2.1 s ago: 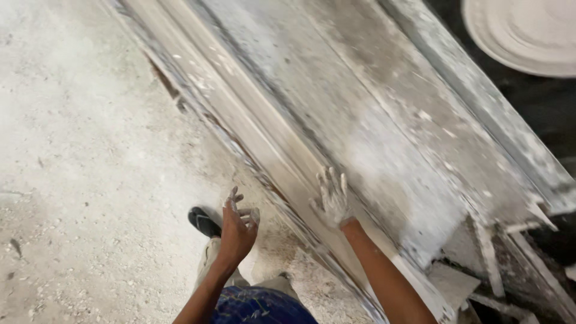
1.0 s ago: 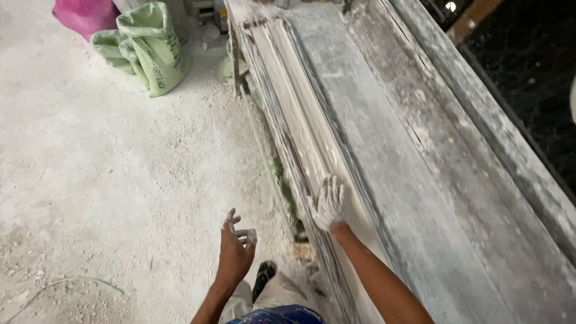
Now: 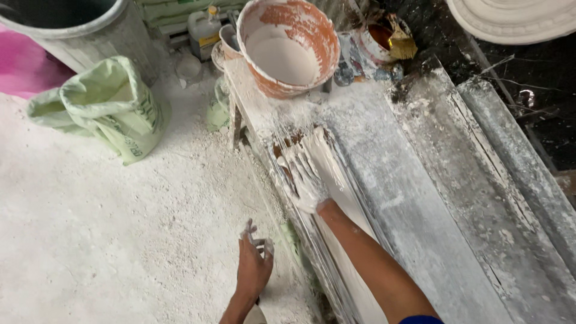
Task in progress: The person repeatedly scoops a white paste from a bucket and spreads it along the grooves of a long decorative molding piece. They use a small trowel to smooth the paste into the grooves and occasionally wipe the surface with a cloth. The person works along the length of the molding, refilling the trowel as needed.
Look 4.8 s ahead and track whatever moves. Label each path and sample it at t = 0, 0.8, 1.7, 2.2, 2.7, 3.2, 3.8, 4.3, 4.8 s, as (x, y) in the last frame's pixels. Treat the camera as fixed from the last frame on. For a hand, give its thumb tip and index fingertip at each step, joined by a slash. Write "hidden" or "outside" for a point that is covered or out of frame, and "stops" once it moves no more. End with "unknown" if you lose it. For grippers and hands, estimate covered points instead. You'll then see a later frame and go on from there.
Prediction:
left hand: (270, 241)/(249, 220) (277, 245)/(259, 223) outside outside outside outside outside outside outside
right hand: (287, 186)/(294, 159) (297, 209)/(302, 184) outside outside outside outside outside outside outside

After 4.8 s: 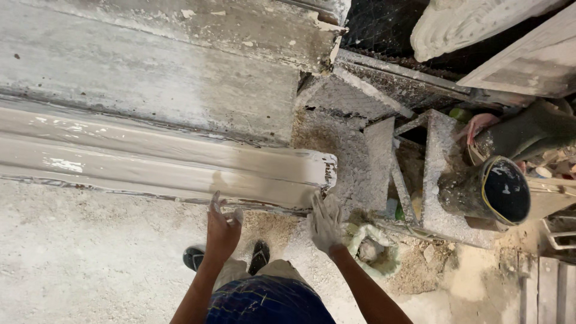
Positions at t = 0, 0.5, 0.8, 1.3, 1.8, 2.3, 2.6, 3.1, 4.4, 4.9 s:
long plaster-coated cornice mold: (135, 157) (135, 157) (135, 157) (135, 157) outside outside outside outside (23, 118) (23, 118)
left hand: (240, 210)/(216, 193) (217, 211)/(190, 190) (135, 227)/(101, 219) outside outside outside outside outside outside outside
right hand: (310, 214)/(315, 192) (288, 191)/(298, 168) (218, 160)/(224, 139) (107, 116)/(116, 112) (100, 90)/(121, 99) (96, 110)/(114, 114) (84, 112)/(100, 116) (56, 115)/(74, 119) outside outside

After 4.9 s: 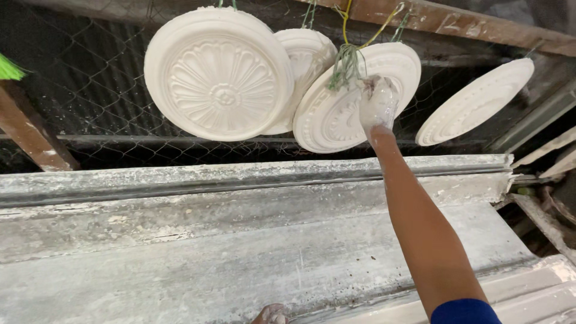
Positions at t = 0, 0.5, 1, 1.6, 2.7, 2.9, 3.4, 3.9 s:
small thin wire loop: (371, 85) (421, 35) outside outside outside outside stops
small thin wire loop: (371, 85) (424, 34) outside outside outside outside outside outside
left hand: (289, 297)/(290, 293) (283, 313)/(286, 307) outside outside outside outside outside outside
right hand: (367, 89)/(366, 81) (405, 54)/(408, 51) outside outside outside outside outside outside

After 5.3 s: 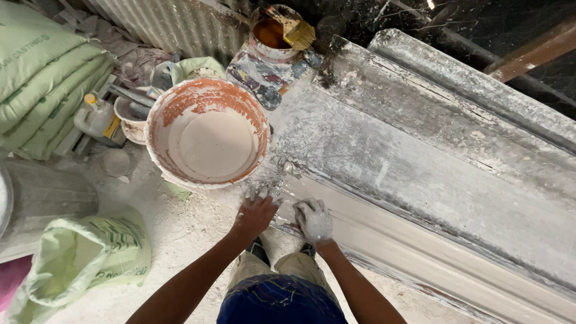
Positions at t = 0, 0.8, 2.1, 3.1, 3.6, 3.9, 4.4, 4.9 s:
small thin wire loop: (291, 167) (291, 167) (284, 159) (276, 163) (286, 166) hidden hidden hidden
left hand: (268, 213)/(272, 206) (268, 222)/(270, 217) (277, 159)/(276, 154) (265, 178)/(260, 168) (273, 176)/(276, 166) (277, 190)/(283, 188) (286, 191)/(286, 187) (286, 189)/(289, 186)
right hand: (298, 214)/(297, 207) (304, 227)/(296, 219) (289, 165)/(288, 156) (271, 173)/(273, 167) (299, 192)/(298, 188) (297, 189)/(297, 184) (300, 191)/(305, 185) (315, 202)/(308, 188)

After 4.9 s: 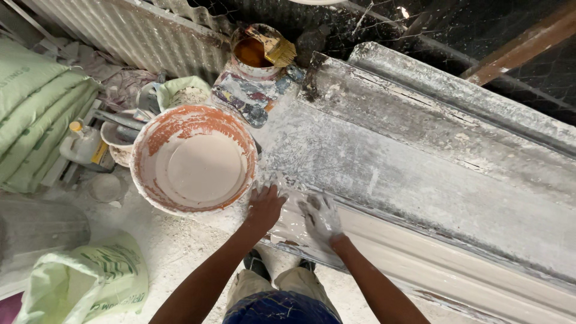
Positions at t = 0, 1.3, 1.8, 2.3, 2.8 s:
left hand: (278, 205)/(281, 202) (270, 241)/(271, 233) (271, 243)/(272, 235) (269, 243)/(270, 234) (271, 237)/(273, 226)
right hand: (308, 216)/(301, 203) (318, 239)/(318, 225) (297, 238)/(291, 228) (282, 246)/(282, 229) (297, 235)/(289, 225)

